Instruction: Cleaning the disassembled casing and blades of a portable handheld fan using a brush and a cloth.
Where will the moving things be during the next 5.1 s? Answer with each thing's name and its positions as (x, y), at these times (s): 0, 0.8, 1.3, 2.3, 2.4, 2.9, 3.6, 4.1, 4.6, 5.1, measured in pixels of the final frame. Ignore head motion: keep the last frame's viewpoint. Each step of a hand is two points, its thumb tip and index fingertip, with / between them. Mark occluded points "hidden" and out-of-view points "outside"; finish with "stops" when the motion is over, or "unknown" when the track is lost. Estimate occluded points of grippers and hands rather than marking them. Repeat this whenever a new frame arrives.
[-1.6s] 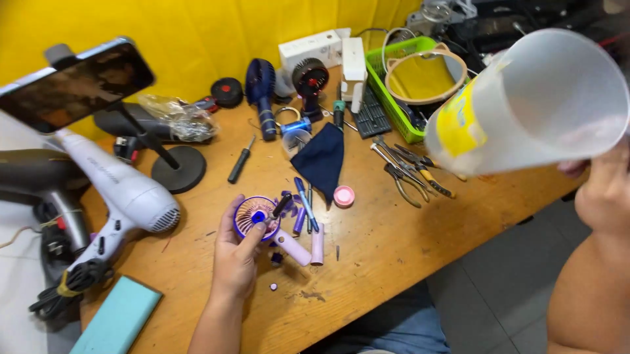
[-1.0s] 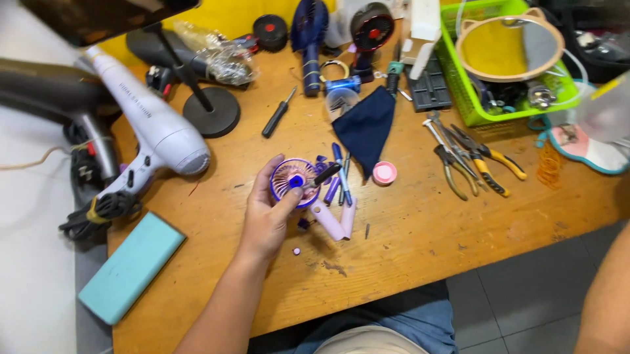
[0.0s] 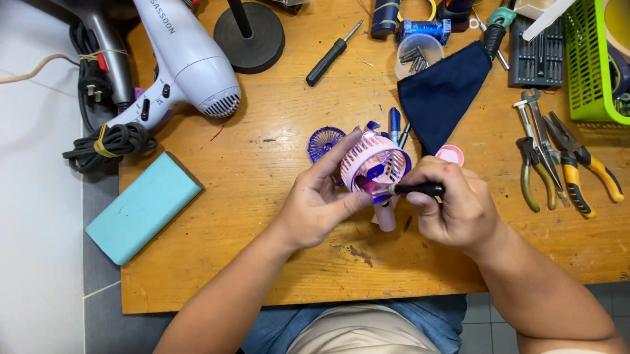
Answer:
pink handheld fan casing: (374, 169) (373, 176) (371, 177) (360, 170) (357, 170) (358, 181) (369, 198) (369, 198) (358, 212) (363, 204)
black-handled brush with pink bristles: (402, 189) (409, 196) (400, 207) (408, 186) (391, 188) (406, 195) (403, 192) (394, 209) (395, 205) (393, 232)
left hand: (368, 196)/(361, 135) (368, 213)/(359, 149) (366, 210)/(358, 146) (355, 181)/(357, 137) (353, 178)/(357, 138) (358, 190)/(354, 136) (367, 213)/(359, 166) (354, 197)/(370, 155) (335, 167)/(385, 202) (353, 180)/(379, 166)
right hand: (413, 199)/(413, 178) (422, 209)/(423, 192) (417, 233)/(414, 210) (420, 212)/(418, 188) (405, 212)/(402, 192) (400, 218)/(418, 195) (398, 211)/(406, 198) (397, 226)/(399, 211) (391, 224)/(395, 213) (400, 245)/(401, 228)

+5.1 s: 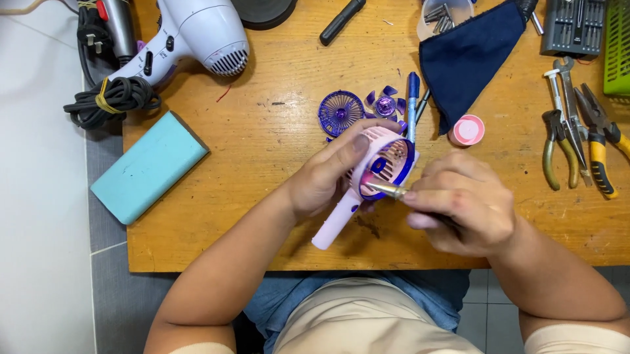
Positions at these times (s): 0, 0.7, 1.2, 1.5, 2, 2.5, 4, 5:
pink handheld fan casing: (376, 167) (374, 128) (374, 121) (376, 117) (375, 114) (377, 115) (359, 97) (373, 113)
black-handled brush with pink bristles: (408, 197) (448, 167) (454, 162) (465, 139) (473, 149) (445, 158) (396, 155) (460, 152)
left hand: (368, 140)/(396, 128) (376, 166)/(357, 84) (372, 161)/(359, 81) (372, 157)/(350, 76) (371, 154)/(356, 96) (375, 156)/(372, 127) (368, 140)/(370, 132) (379, 151)/(382, 150)
right hand: (414, 210)/(417, 193) (458, 169)/(461, 155) (448, 179)/(464, 155) (457, 154)/(482, 139) (463, 158)/(481, 146) (440, 169)/(459, 157) (410, 174)/(393, 157) (463, 161)/(466, 137)

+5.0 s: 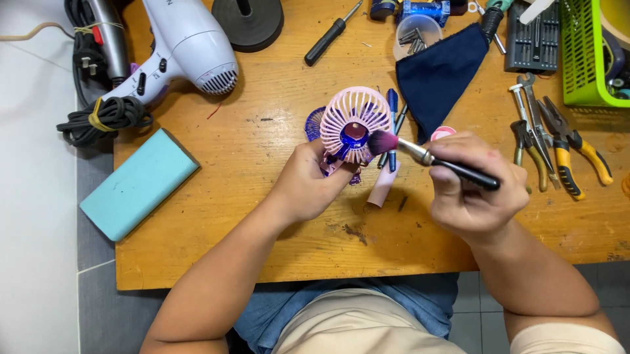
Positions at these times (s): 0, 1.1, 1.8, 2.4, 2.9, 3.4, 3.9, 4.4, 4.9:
pink handheld fan casing: (354, 127) (371, 131) (365, 115) (362, 117) (371, 125) (368, 119) (374, 123) (366, 115) (366, 122)
black-handled brush with pink bristles: (432, 160) (450, 147) (385, 182) (401, 166) (422, 161) (401, 179) (434, 161) (407, 175) (421, 162)
left hand: (361, 162)/(364, 161) (350, 159)/(347, 157) (348, 153)/(353, 155) (346, 154)/(352, 170) (348, 156)/(352, 172) (346, 152)/(351, 167) (354, 156)/(350, 161) (343, 152)/(352, 147) (342, 152)/(351, 172)
right hand: (435, 167)/(437, 147) (455, 162)/(460, 141) (387, 196)/(383, 177) (394, 181)/(396, 165) (418, 171)/(419, 151) (401, 187)/(399, 171) (421, 180)/(427, 162) (401, 192)/(396, 173) (415, 176)/(417, 157)

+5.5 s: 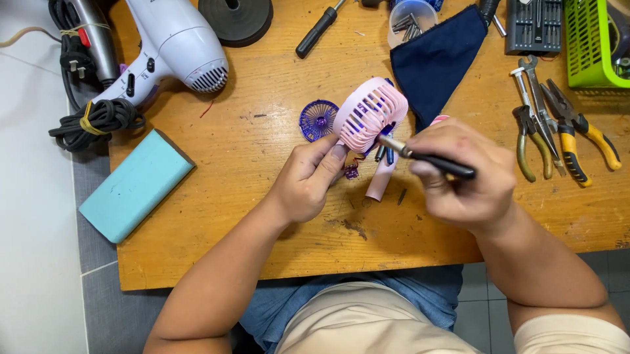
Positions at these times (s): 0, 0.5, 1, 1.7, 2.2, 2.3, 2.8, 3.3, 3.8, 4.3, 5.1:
pink handheld fan casing: (368, 117) (367, 110) (335, 100) (312, 91) (317, 92) (319, 93) (346, 107) (338, 120) (341, 126) (342, 131) (305, 117)
black-handled brush with pink bristles: (416, 155) (423, 155) (457, 98) (489, 102) stops
navy blue cloth: (434, 62) (434, 62) (434, 62) (430, 68) (447, 66) (425, 80) (360, 189) (371, 179) (374, 180) (385, 185) (367, 144)
left hand: (344, 150)/(361, 151) (347, 145)/(350, 150) (322, 132)/(346, 144) (307, 121)/(345, 111) (313, 128)/(343, 115) (315, 130)/(344, 117) (334, 153)/(350, 136) (351, 156)/(361, 140) (356, 159)/(361, 144) (358, 167)/(363, 144) (343, 158)/(336, 129)
right hand: (407, 166)/(409, 147) (433, 167)/(434, 142) (449, 110)/(451, 98) (421, 101)/(430, 77) (476, 58)/(479, 66) (475, 71)/(478, 74) (381, 158)/(385, 154) (372, 163)/(373, 148) (365, 162)/(369, 151) (367, 163)/(377, 160) (350, 175)/(350, 166)

